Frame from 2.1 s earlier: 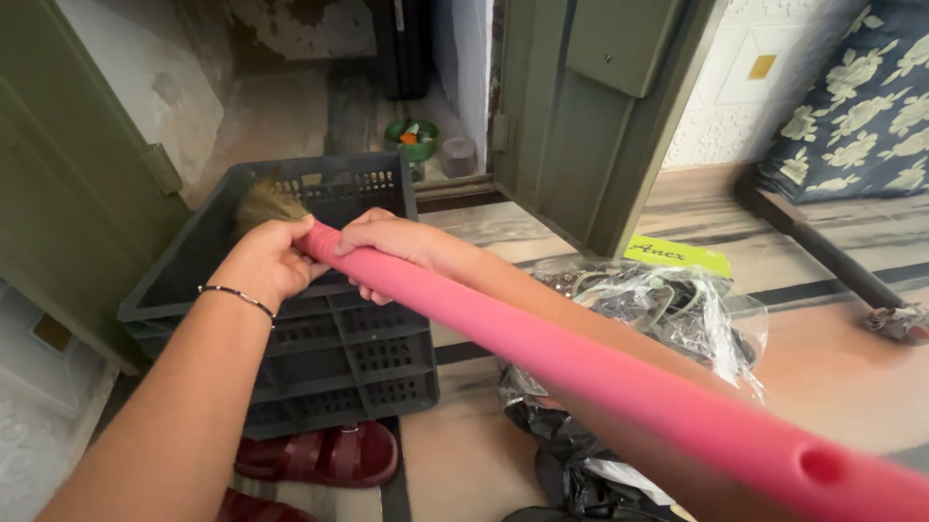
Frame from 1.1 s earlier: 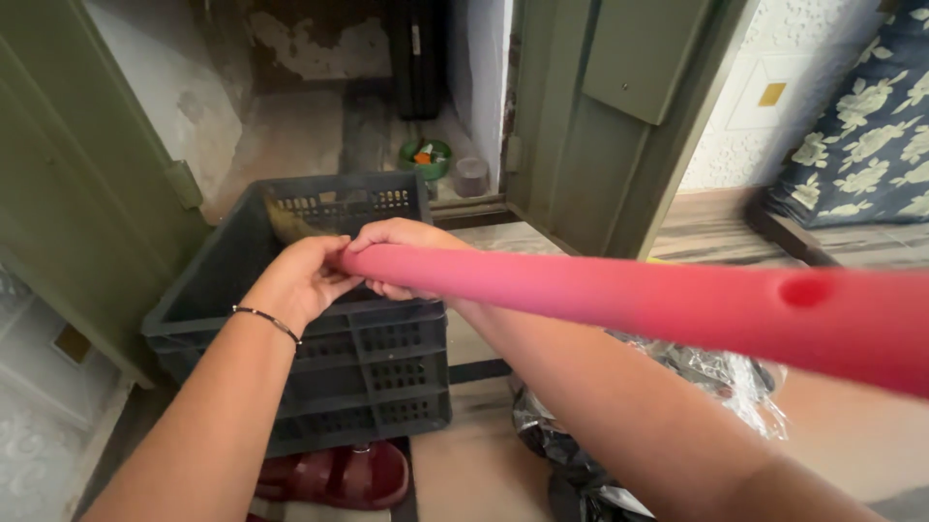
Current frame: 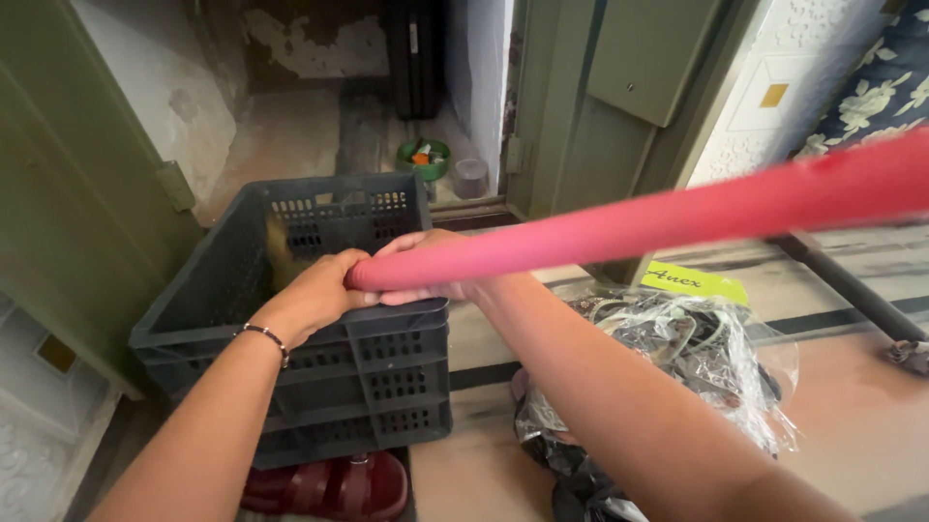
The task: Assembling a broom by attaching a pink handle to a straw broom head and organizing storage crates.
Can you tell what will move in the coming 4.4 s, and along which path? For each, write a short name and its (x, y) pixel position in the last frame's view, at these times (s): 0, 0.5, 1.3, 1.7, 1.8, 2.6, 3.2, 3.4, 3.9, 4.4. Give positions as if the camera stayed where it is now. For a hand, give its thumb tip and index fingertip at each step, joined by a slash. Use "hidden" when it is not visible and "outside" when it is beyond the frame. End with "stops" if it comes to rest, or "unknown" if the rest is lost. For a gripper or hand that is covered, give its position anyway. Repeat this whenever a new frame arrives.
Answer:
straw broom with pink handle: (395, 270) (389, 238) (395, 219) (396, 203) (392, 202) (398, 184) (408, 186) (386, 171) (382, 183) (382, 184)
left hand: (377, 300)/(377, 274) (378, 283)/(367, 264) (395, 270)/(361, 269) (378, 257)/(354, 247) (375, 251)/(351, 216) (374, 252)/(347, 192) (415, 258)/(408, 231) (411, 242)/(403, 220) (401, 229)/(398, 218) (381, 239)/(349, 220)
right hand: (384, 261)/(373, 261) (362, 270)/(354, 248) (379, 207)/(384, 224) (377, 194)/(380, 203) (382, 182)/(385, 188) (378, 183)/(381, 187) (394, 210)/(407, 207) (373, 203)/(391, 202) (357, 181)/(375, 194) (352, 188)/(362, 197)

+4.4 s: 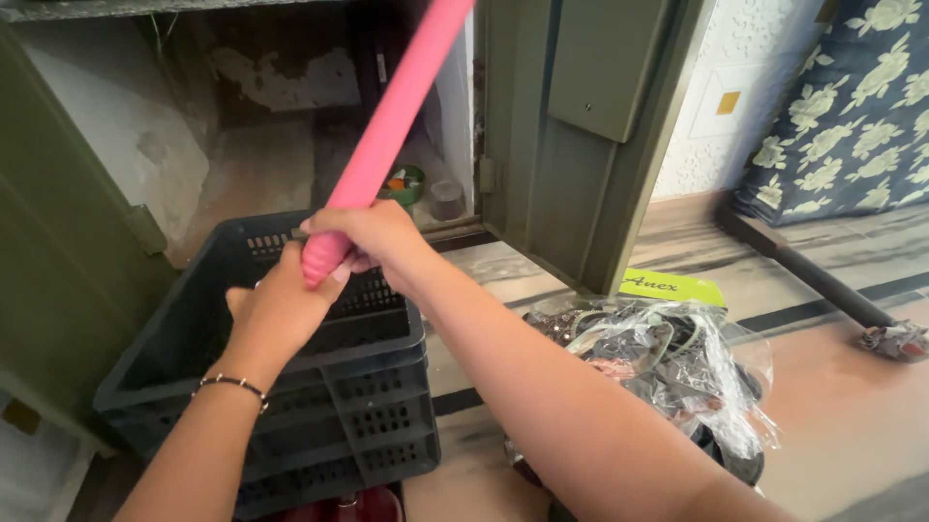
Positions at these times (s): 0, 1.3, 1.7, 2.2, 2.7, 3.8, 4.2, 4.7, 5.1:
straw broom with pink handle: (343, 218) (289, 230) (311, 249) (343, 237) (331, 230) (356, 238) (345, 243) (353, 233) (331, 229)
left hand: (346, 273)/(314, 255) (349, 268)/(338, 246) (312, 288)/(300, 258) (360, 286)/(326, 258) (345, 289)/(308, 250) (352, 287)/(327, 243) (356, 287)/(321, 241) (377, 285)/(359, 236) (375, 272)/(356, 235)
right hand: (310, 224)/(322, 232) (286, 266)/(295, 224) (286, 282)/(283, 266) (315, 237)/(326, 250) (304, 229)/(319, 238) (332, 252)/(339, 237) (320, 266)/(330, 252) (338, 257)/(352, 230) (332, 258)/(342, 228)

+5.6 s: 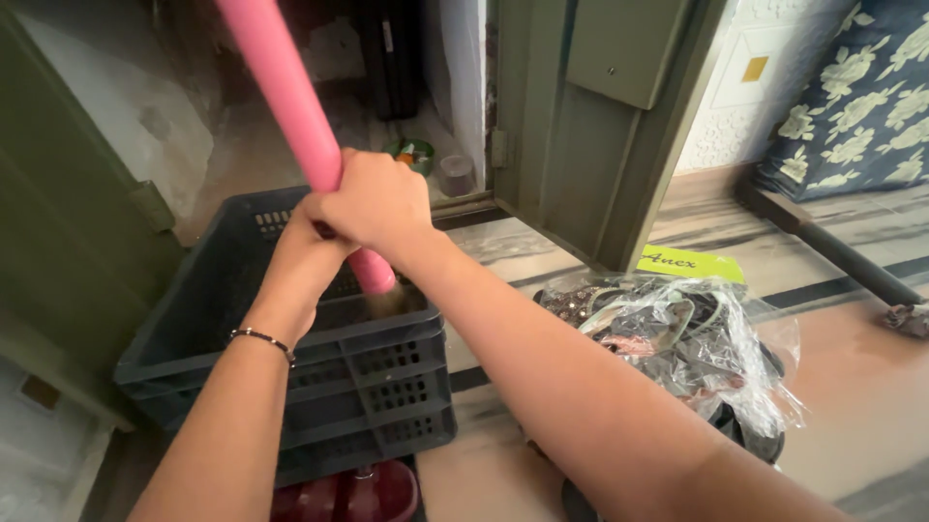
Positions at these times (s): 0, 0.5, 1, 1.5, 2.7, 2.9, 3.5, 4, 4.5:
straw broom with pink handle: (327, 177) (337, 168) (327, 176) (316, 185) (378, 179) (379, 173) (354, 159) (338, 187) (338, 179)
left hand: (367, 225)/(362, 207) (356, 206)/(345, 197) (335, 221)/(313, 201) (321, 231)/(290, 207) (405, 234)/(378, 180) (402, 226)/(383, 186) (376, 211)/(358, 184) (344, 227)/(319, 208) (334, 220)/(319, 197)
right hand: (314, 207)/(340, 187) (316, 187)/(344, 179) (296, 192)/(322, 195) (286, 193)/(304, 198) (363, 197)/(374, 169) (367, 192)/(377, 166) (332, 174)/(354, 169) (306, 196)/(322, 199) (312, 187)/(327, 183)

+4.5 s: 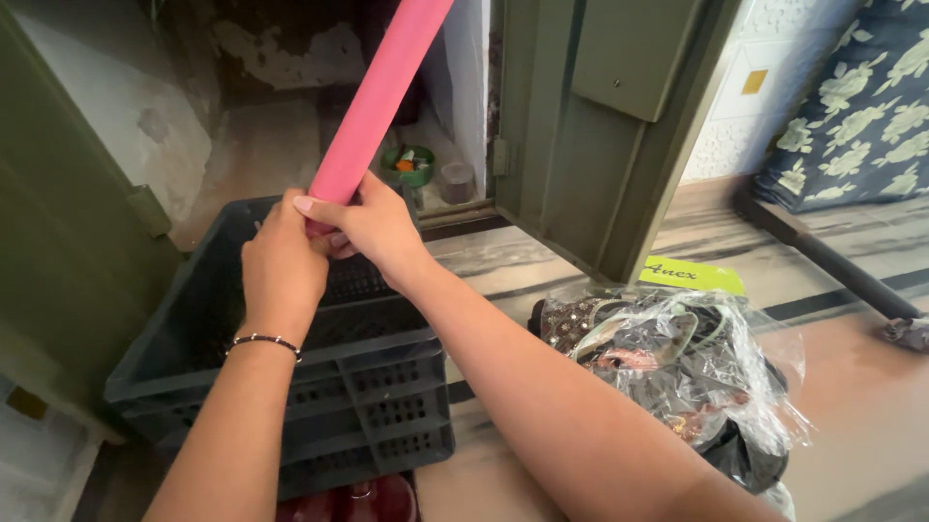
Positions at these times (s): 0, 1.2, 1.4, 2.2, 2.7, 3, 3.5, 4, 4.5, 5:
straw broom with pink handle: (331, 191) (361, 178) (345, 173) (352, 175) (381, 195) (394, 196) (353, 185) (345, 169) (330, 170) (398, 149)
left hand: (327, 233)/(311, 209) (362, 204)/(356, 204) (352, 203)/(330, 202) (347, 228)/(324, 177) (378, 249)/(350, 184) (405, 250)/(380, 187) (366, 228)/(361, 182) (369, 207)/(339, 193) (348, 226)/(312, 192) (367, 233)/(357, 203)
right hand: (302, 201)/(319, 195) (334, 189)/(367, 189) (318, 187)/(344, 188) (325, 180)/(340, 178) (358, 214)/(375, 195) (369, 216)/(387, 193) (342, 207)/(359, 175) (317, 183)/(340, 176) (307, 184)/(377, 105) (346, 218)/(346, 192)

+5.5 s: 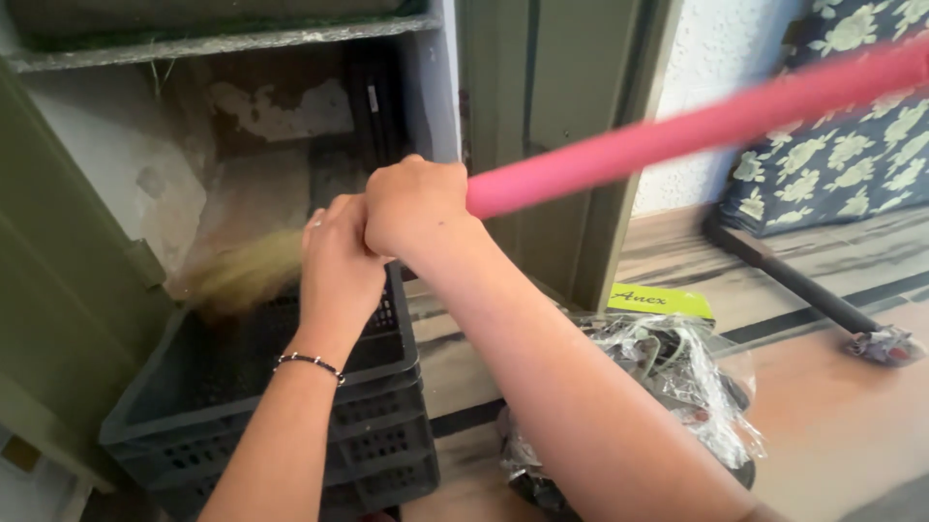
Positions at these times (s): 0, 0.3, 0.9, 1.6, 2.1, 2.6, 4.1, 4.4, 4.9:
straw broom with pink handle: (457, 200) (414, 263) (443, 324) (425, 323) (423, 310) (411, 286) (317, 318) (337, 275) (346, 217)
dark grey plastic crate: (283, 391) (283, 391) (283, 391) (283, 391) (276, 402) (246, 398) (178, 352) (237, 320) (287, 303)
left hand: (385, 230)/(382, 209) (354, 244)/(370, 213) (379, 344)/(368, 284) (402, 389)/(370, 319) (386, 355)/(371, 323) (333, 292)/(319, 292) (228, 171)/(225, 187) (211, 122)/(198, 150) (200, 128)/(209, 132)
right hand: (392, 243)/(395, 225) (356, 256)/(380, 251) (380, 344)/(392, 293) (390, 338)/(401, 318) (390, 317)/(401, 300) (377, 288)/(386, 263) (278, 314)/(316, 289) (288, 265)/(321, 236) (310, 221)/(342, 184)

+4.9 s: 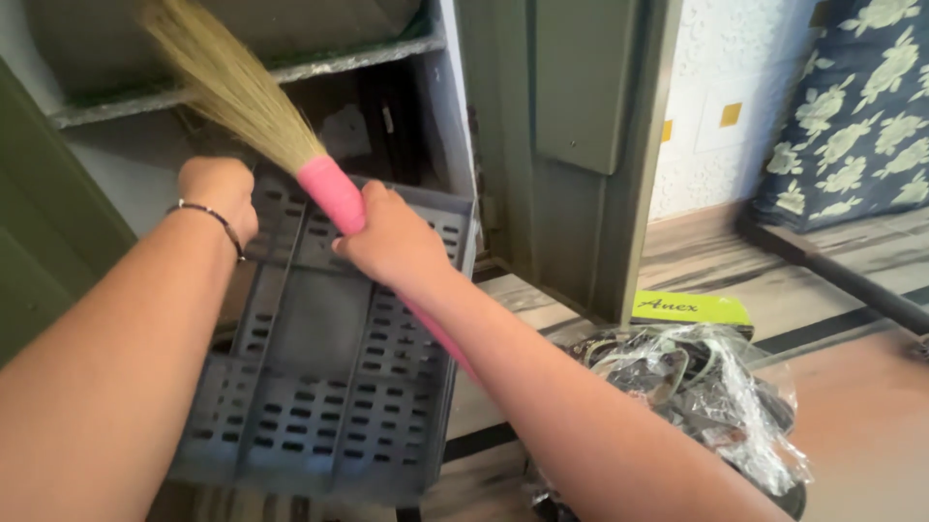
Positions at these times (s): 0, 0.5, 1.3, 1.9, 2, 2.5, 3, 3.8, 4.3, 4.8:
straw broom with pink handle: (370, 239) (344, 241) (336, 256) (336, 246) (332, 249) (332, 247) (329, 248) (359, 263) (367, 282) (400, 292)
dark grey plastic crate: (316, 326) (294, 304) (292, 324) (290, 326) (290, 326) (289, 317) (284, 318) (296, 350) (321, 393) (324, 393)
left hand: (229, 164)/(237, 168) (309, 281)/(262, 224) (338, 321)/(307, 264) (362, 428)/(323, 289) (358, 434)/(323, 291) (364, 444)/(360, 313) (361, 490)/(380, 338) (341, 417)/(358, 316) (369, 370)/(356, 329) (329, 320)/(320, 253)
right hand: (336, 246)/(365, 208) (344, 253)/(337, 205) (332, 263)/(328, 221) (324, 270)/(329, 221) (324, 271)/(329, 220) (332, 257)/(327, 218) (329, 259)/(325, 219) (325, 275)/(309, 227) (348, 299)/(331, 256) (352, 288)/(335, 269)

